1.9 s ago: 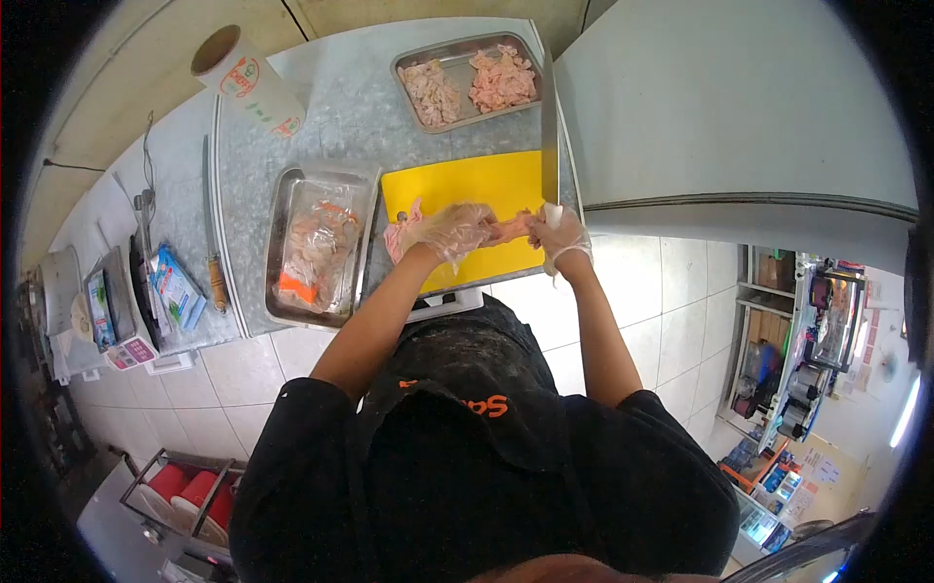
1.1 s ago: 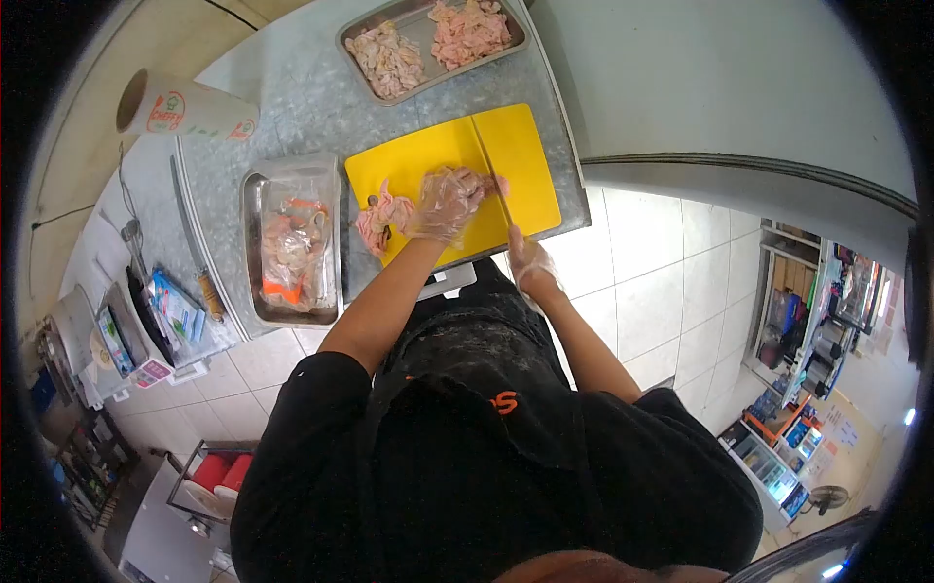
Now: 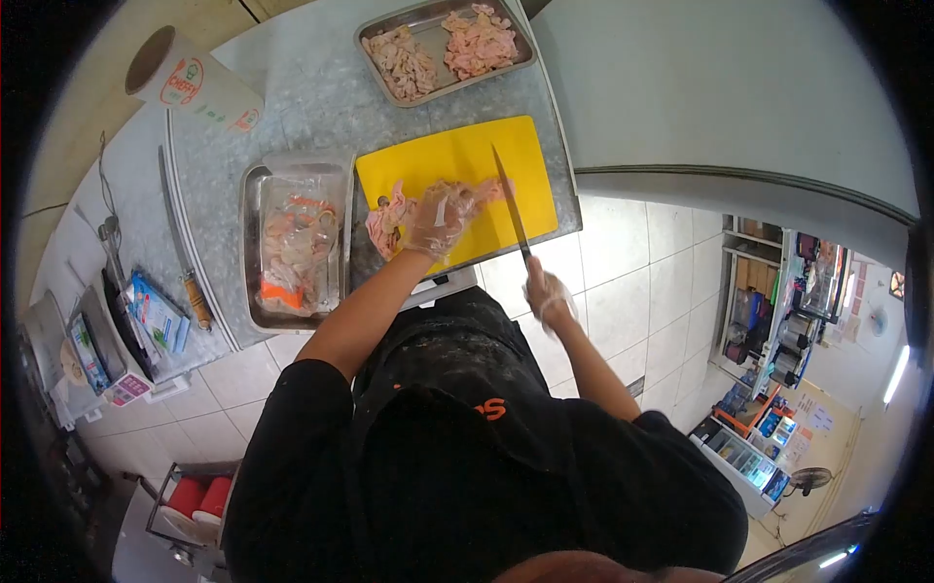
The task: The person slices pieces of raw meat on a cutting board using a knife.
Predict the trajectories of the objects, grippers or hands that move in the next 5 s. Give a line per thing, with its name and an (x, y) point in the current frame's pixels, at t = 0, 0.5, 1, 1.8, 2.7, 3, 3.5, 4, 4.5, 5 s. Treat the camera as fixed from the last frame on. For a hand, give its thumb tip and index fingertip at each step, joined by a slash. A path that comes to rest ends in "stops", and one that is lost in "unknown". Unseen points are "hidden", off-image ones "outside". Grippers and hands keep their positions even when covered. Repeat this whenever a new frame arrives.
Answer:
long white-handled knife: (517, 219) (495, 215) (523, 275) (486, 122) outside outside outside (494, 136) (430, 124) (554, 114)
piece of raw pink meat: (483, 192) (482, 191) (484, 190) (502, 183) (544, 34) (517, 36) hidden hidden hidden hidden
piece of raw pink meat: (394, 210) (394, 210) (394, 210) (394, 210) hidden hidden hidden (394, 214) (426, 202) (506, 220)
left hand: (476, 210)/(483, 194) (475, 198)/(474, 193) (470, 202)/(468, 194) (504, 183)/(500, 179) (554, 46)/(555, 16) (526, 35)/(517, 33) (473, 40)/(463, 33) (417, 197)/(411, 196) (434, 193)/(430, 183) (499, 229)/(485, 211)
right hand: (532, 260)/(532, 292) (514, 269)/(515, 251) (539, 312)/(545, 335) (511, 173)/(522, 165) (562, 25)/(558, 16) outside (522, 36)/(522, 31) (499, 167)/(504, 155) (459, 206)/(460, 195) (545, 196)/(553, 190)

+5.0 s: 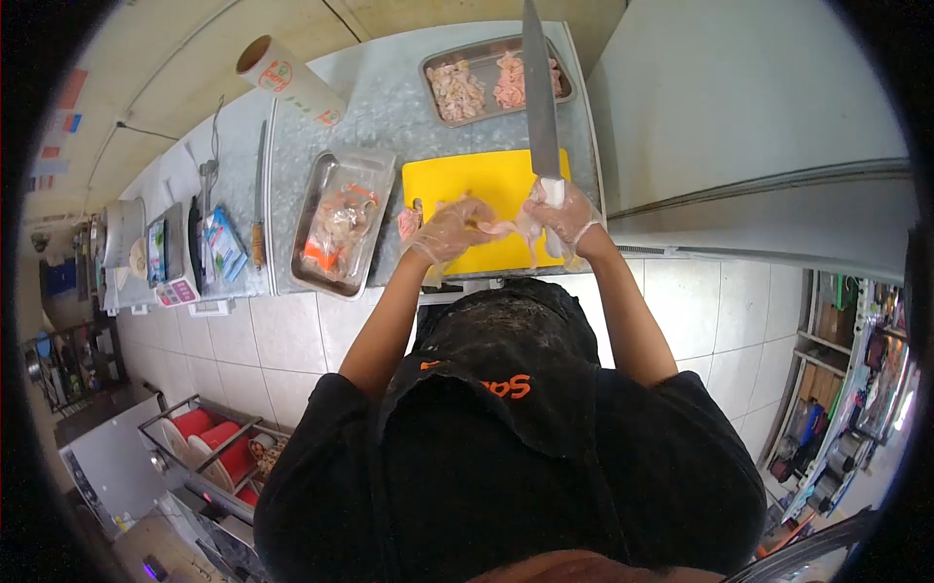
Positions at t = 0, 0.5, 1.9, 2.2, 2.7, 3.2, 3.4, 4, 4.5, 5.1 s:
long white-handled knife: (543, 128) (561, 135) (540, 236) (547, 254) (537, 234) (525, 249) (514, 209) (535, 263) (519, 230) (495, 214)
piece of raw pink meat: (504, 229) (541, 228) (515, 197) (512, 198) (497, 200) (490, 203) (489, 199) (480, 202) (476, 196) (485, 215)
left hand: (495, 236)/(490, 220) (546, 238)/(545, 229) (518, 206)/(517, 203) (517, 208)/(515, 204) (495, 217)/(494, 206) (492, 212)/(493, 208) (494, 211)/(497, 203) (486, 203)/(482, 192) (491, 204)/(487, 203) (484, 222)/(475, 214)
right hand: (531, 205)/(541, 201) (548, 217)/(557, 209) (543, 280)/(553, 291) (551, 301)/(564, 291) (539, 269)/(545, 305) (529, 280)/(539, 302) (521, 262)/(529, 251) (542, 311)/(551, 290) (533, 259)/(542, 286) (515, 249)/(519, 266)

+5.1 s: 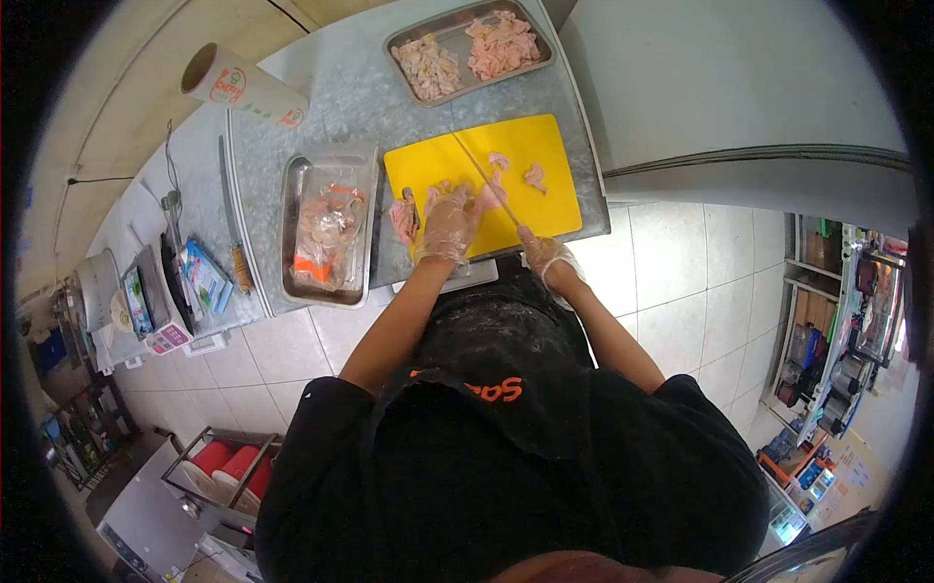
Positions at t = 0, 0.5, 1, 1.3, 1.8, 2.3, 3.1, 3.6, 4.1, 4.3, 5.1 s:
long white-handled knife: (496, 194) (512, 222) (499, 195) (533, 259) (482, 130) (474, 99) (393, 172) (449, 126) (533, 111) (526, 104) (517, 126)
piece of raw pink meat: (486, 197) (481, 197) (482, 197) (464, 178) (496, 191) (486, 135) hidden hidden hidden hidden hidden
piece of raw pink meat: (433, 203) (433, 203) (433, 203) (433, 203) (433, 203) (433, 203) (432, 203) (480, 188) (535, 207) (537, 184) (515, 193)
piece of raw pink meat: (403, 219) (403, 219) (403, 219) (403, 219) (403, 219) (403, 219) (401, 222) (419, 219) (419, 229) stops
left hand: (484, 203)/(472, 196) (481, 212)/(483, 196) (481, 206)/(480, 200) (471, 188)/(467, 179) (507, 189)/(499, 186) (491, 125)/(490, 135) (424, 216)/(409, 196) (422, 214)/(408, 202) (530, 199)/(529, 201) (539, 194)/(537, 188) (501, 190)/(498, 192)
right hand: (525, 228)/(527, 243) (533, 261)/(537, 260) (520, 248)/(528, 240) (555, 276)/(560, 308) (519, 176)/(530, 164) (488, 132)/(492, 129) (445, 192)/(441, 183) (481, 190)/(487, 182) (545, 191)/(550, 181) (548, 184)/(556, 175) (549, 176)/(554, 164)

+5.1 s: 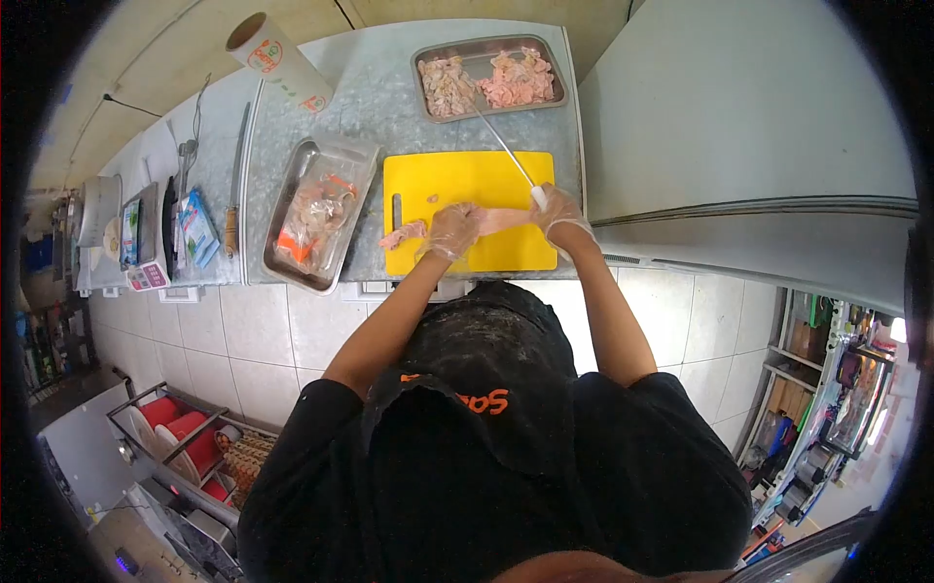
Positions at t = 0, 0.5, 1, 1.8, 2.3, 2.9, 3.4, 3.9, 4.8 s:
long white-handled knife: (512, 156) (492, 202) (504, 241) (469, 200) (472, 203) (512, 199) (501, 147) (540, 34) (539, 80)
piece of raw pink meat: (498, 220) (485, 214) (486, 211) (466, 202) (471, 204) (476, 211) (505, 209) (539, 85) hidden
left hand: (483, 214)/(482, 216) (491, 228)/(502, 213) (485, 221)/(485, 215) (462, 219)/(473, 207) (459, 221)/(457, 218) (462, 221)/(463, 210) (501, 217)/(505, 210) (523, 143)/(519, 140) (424, 156)/(421, 143)
right hand: (533, 209)/(541, 199) (506, 244)/(516, 258) (503, 280)/(509, 297) (474, 242)/(486, 248) (478, 246)/(485, 255) (506, 267)/(527, 255) (513, 207)/(521, 202) (543, 87)/(547, 90) (535, 126)/(541, 127)

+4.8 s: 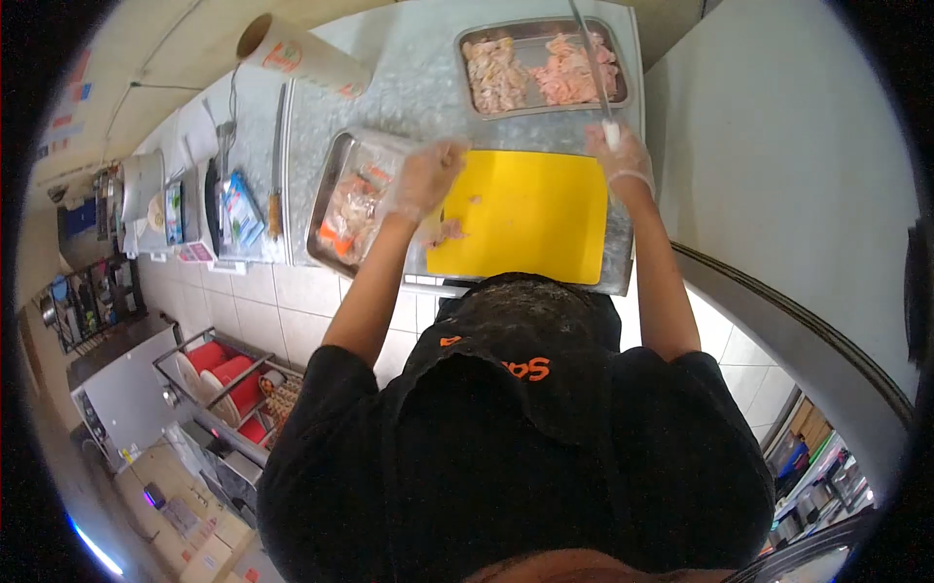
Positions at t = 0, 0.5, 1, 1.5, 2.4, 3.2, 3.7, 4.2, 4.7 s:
long white-handled knife: (598, 80) (432, 190) (517, 169) (538, 192) (570, 232) (572, 223) (583, 267) (588, 297) (546, 207)
piece of raw pink meat: (448, 232) (464, 234) (511, 256) (523, 258) (557, 223) (569, 220) (563, 223) (554, 224) (551, 225)
left hand: (464, 165)/(462, 148) (465, 241)/(463, 247) (509, 255)/(513, 271) (533, 270)/(526, 273) (555, 240)/(554, 223) (556, 237)/(557, 229) (554, 233)/(554, 221) (550, 233)/(555, 219) (532, 232)/(532, 223)
right hand: (590, 135)/(597, 135) (465, 248)/(466, 219) (516, 266)/(527, 243) (541, 283)/(550, 274) (581, 278)/(578, 284) (572, 279)/(584, 270) (584, 317)/(593, 301) (590, 335)/(592, 356) (560, 266)/(565, 248)

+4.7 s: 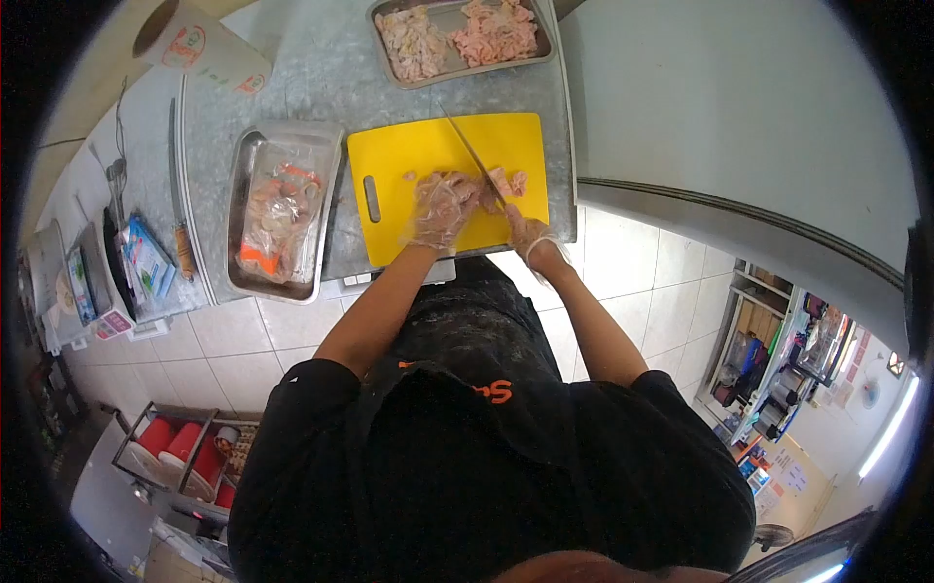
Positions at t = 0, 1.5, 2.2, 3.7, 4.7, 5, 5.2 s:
long white-handled knife: (483, 171) (530, 230) (526, 231) (534, 37) (498, 99) outside (544, 87)
piece of raw pink meat: (489, 188) (491, 188) (498, 200) (479, 116) hidden hidden hidden
left hand: (479, 198)/(476, 189) (478, 195)/(472, 186) (495, 217)/(496, 208) (494, 107)/(480, 119) (423, 177)/(414, 175) (449, 68)/(454, 64) (396, 65)/(407, 37)
right hand: (510, 227)/(511, 208) (548, 271)/(553, 260) (554, 281)/(547, 259) (528, 95)/(535, 93) (499, 128)/(504, 117) (531, 37)/(545, 38) (534, 126)/(543, 118)

